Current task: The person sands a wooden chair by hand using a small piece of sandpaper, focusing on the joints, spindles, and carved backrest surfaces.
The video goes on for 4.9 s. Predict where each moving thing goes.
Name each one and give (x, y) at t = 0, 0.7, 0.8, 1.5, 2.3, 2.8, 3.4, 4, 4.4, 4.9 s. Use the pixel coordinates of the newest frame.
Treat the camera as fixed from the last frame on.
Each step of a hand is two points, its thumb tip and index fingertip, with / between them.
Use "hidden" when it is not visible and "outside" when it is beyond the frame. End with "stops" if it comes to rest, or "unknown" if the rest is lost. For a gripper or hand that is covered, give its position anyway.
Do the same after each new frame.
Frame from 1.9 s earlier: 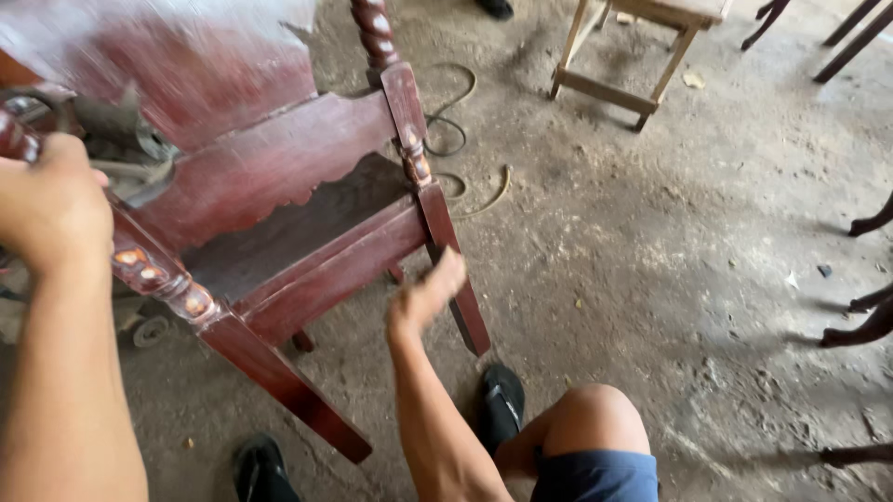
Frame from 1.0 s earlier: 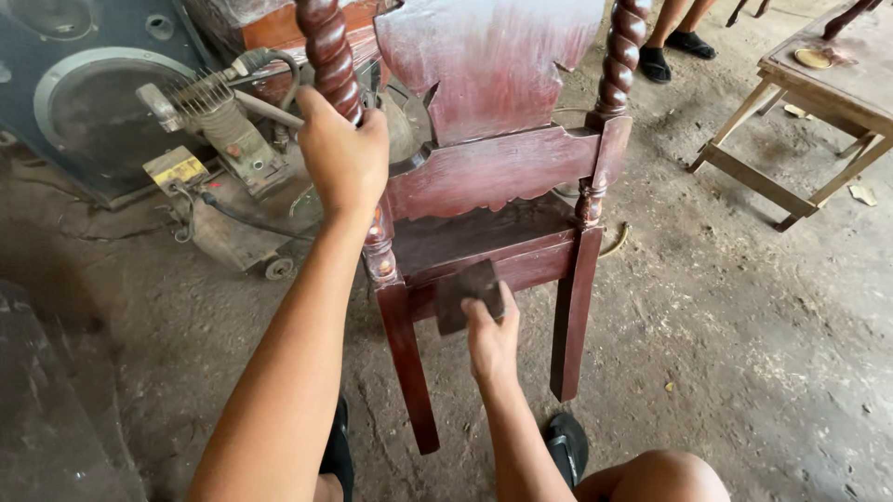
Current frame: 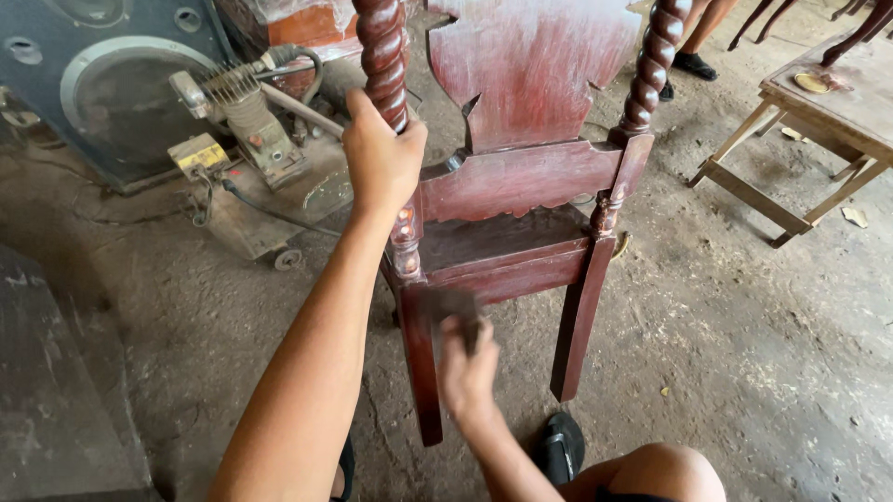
red-brown carved wooden chair: (519, 180) (513, 176) (509, 176) (510, 182) (501, 183) (496, 176) (494, 174) (497, 185) (496, 190) (493, 192)
small folded piece of sandpaper: (452, 310) (404, 273) (426, 274) (496, 298) (438, 306) (433, 324) (430, 272) (406, 321) (403, 312) (399, 310)
left hand: (407, 117)/(379, 109) (423, 134)/(401, 100) (422, 131)/(400, 102) (414, 143)/(395, 111) (415, 142)/(394, 121) (413, 135)/(391, 117) (408, 134)/(386, 111) (407, 144)/(388, 116) stops
right hand: (449, 315)/(446, 302) (408, 289)/(409, 241) (424, 305)/(425, 260) (487, 315)/(484, 289) (429, 270)/(446, 270) (431, 278)/(435, 277) (427, 278)/(427, 262) (408, 334)/(406, 302) (408, 322)/(398, 297) (403, 327)/(397, 300)

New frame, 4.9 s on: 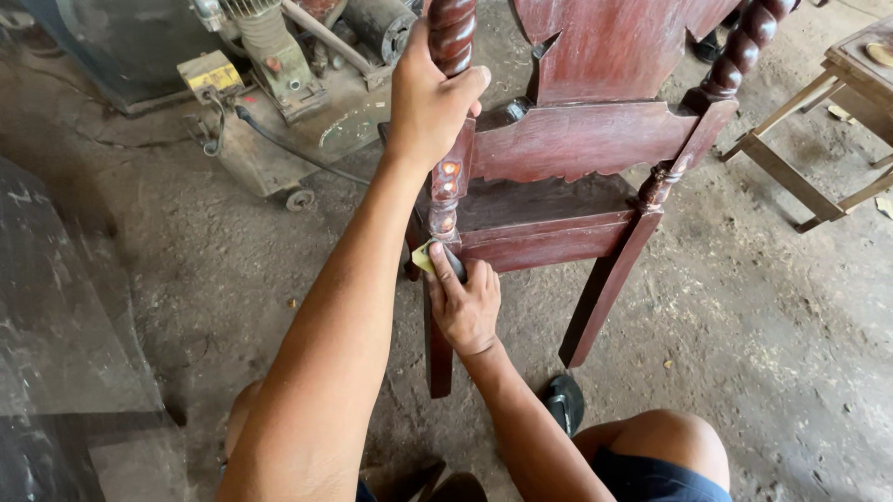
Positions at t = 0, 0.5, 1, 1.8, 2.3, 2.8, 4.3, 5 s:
red-brown carved wooden chair: (575, 141) (574, 132) (577, 136) (573, 127) (568, 128) (564, 128) (571, 122) (568, 121)
small folded piece of sandpaper: (434, 258) (449, 276) (444, 252) (460, 247) (442, 243) (464, 230) (438, 237) (434, 232)
left hand: (482, 70)/(463, 27) (481, 60)/(461, 16) (486, 62)/(465, 18) (479, 62)/(457, 31) (476, 66)/(457, 30) (476, 63)/(457, 30) (476, 53)/(456, 25) (474, 50)/(455, 22)
right hand: (435, 277)/(435, 247) (459, 289)/(446, 255) (461, 259)/(430, 245) (470, 261)/(446, 235) (432, 260)/(424, 235) (458, 249)/(449, 233) (447, 248)/(425, 217) (450, 247)/(423, 212)

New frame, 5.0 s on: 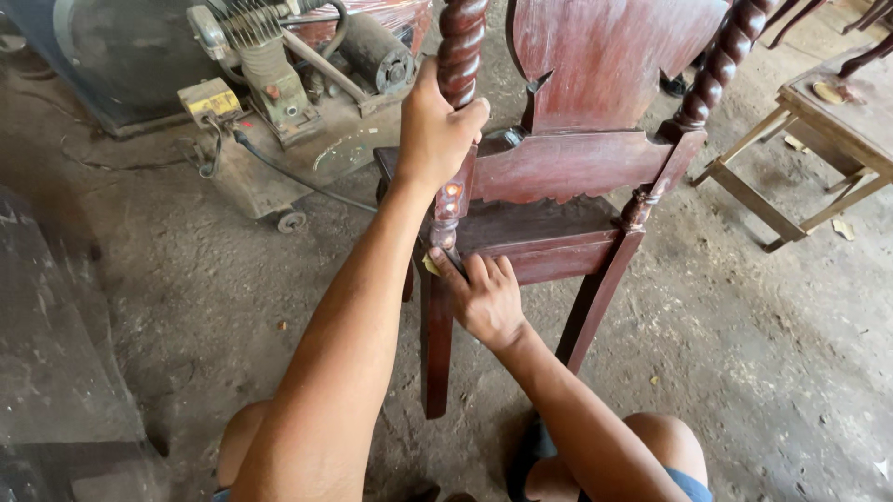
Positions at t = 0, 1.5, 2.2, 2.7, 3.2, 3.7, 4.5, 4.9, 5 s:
red-brown carved wooden chair: (565, 163) (561, 170) (561, 183) (576, 193) (591, 186) (565, 186) (561, 173) stops
small folded piece of sandpaper: (440, 261) (524, 227) (629, 285) (635, 288) (687, 246) (664, 241) (636, 213) (638, 220) (631, 213)
left hand: (482, 100)/(466, 76) (479, 108)/(466, 77) (458, 131)/(439, 91) (473, 150)/(453, 109) (492, 136)/(466, 110) (545, 153)/(529, 109) (545, 134)/(498, 144) stops
right hand: (454, 275)/(431, 242) (509, 244)/(511, 234) (618, 293)/(634, 261) (624, 290)/(634, 259) (672, 254)/(674, 238) (636, 247)/(663, 226) (636, 230)/(622, 203) (650, 233)/(632, 205) (643, 231)/(630, 200)

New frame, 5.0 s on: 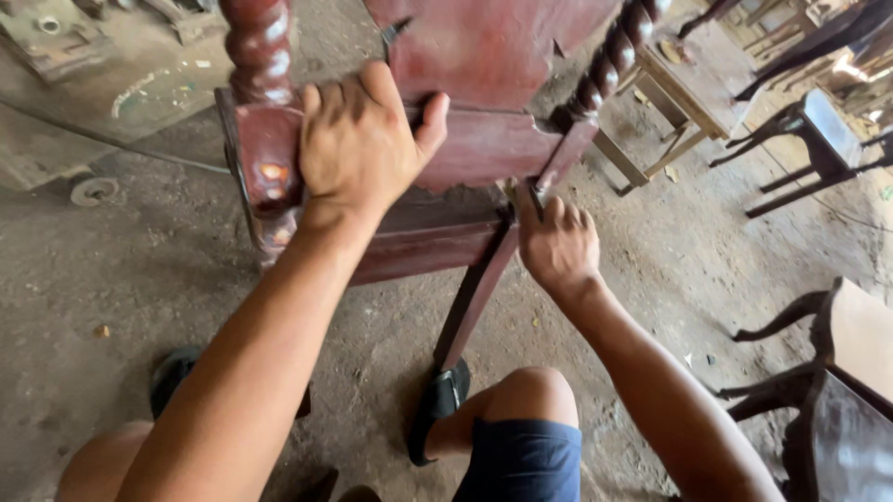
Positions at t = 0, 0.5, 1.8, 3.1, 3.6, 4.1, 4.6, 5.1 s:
small folded piece of sandpaper: (525, 195) (523, 187) (525, 202) (521, 191) (536, 195) (526, 192) (550, 198) (518, 184)
left hand: (439, 97)/(376, 100) (438, 98)/(378, 100) (434, 87)/(374, 92) (434, 80)/(374, 83) (434, 80)/(374, 85) (437, 81)/(376, 83) stops
right hand: (534, 217)/(525, 180) (528, 221)/(525, 183) (537, 225)/(523, 191) (539, 205)/(518, 177) (537, 211)/(533, 186) (536, 208)/(526, 180) (548, 215)/(542, 191) (535, 198)/(523, 171)

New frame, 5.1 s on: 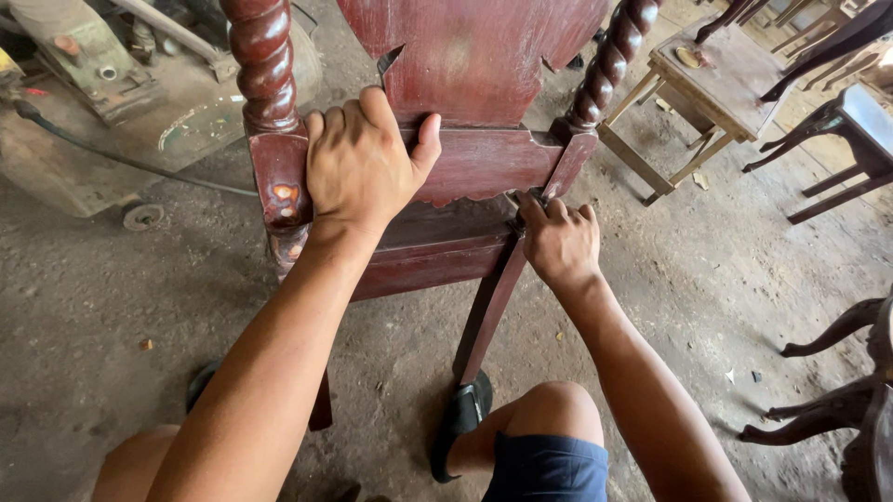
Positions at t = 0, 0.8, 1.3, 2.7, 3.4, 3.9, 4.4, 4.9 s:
small folded piece of sandpaper: (522, 204) (529, 207) (539, 214) (523, 222) (523, 224) (519, 216) (569, 250) (508, 265)
right hand: (540, 216)/(525, 192) (540, 219)/(528, 195) (541, 223)/(536, 202) (546, 227)/(527, 205) (556, 228)/(527, 206) (555, 238)/(528, 215) (554, 261)/(538, 241) (497, 278)/(507, 248)

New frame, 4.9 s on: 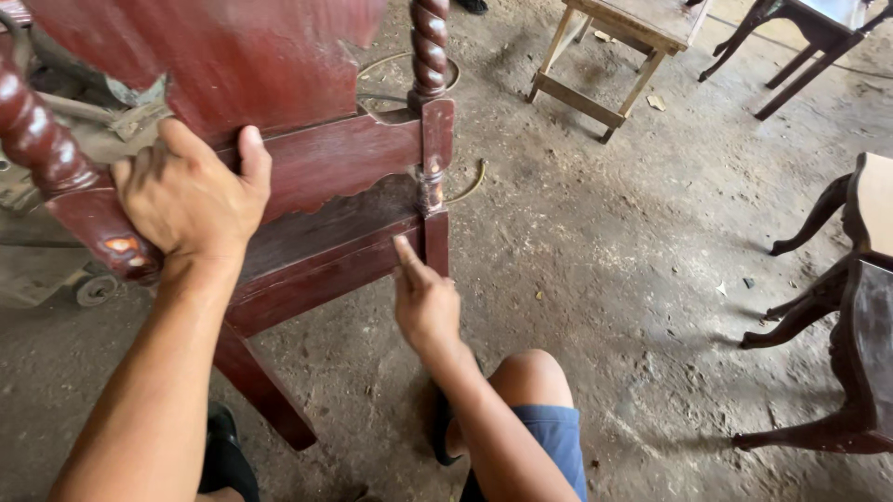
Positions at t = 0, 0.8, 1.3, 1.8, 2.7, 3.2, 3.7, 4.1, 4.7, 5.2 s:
red-brown carved wooden chair: (300, 167) (319, 172) (303, 180) (304, 214) (366, 210) stops
small folded piece of sandpaper: (405, 254) (411, 263) (336, 149) (339, 247) (497, 275) (506, 246) (510, 243) (497, 238) (505, 238) (487, 227)
left hand: (240, 148)/(191, 157) (275, 136)/(222, 154) (343, 193)/(287, 203) (359, 266)/(305, 250) (331, 184)/(268, 195) (317, 179)/(263, 180) (326, 178)/(269, 175) (324, 174)/(269, 173) (326, 169)/(268, 180) (328, 165)/(271, 181)
right hand: (398, 270)/(398, 238) (411, 283)/(416, 253) (355, 189)/(356, 172) (342, 251)/(361, 237) (494, 278)/(492, 280) (506, 230)/(500, 236) (500, 232)/(494, 239) (489, 239)/(488, 244) (495, 232)/(511, 237) (477, 229)/(482, 221)

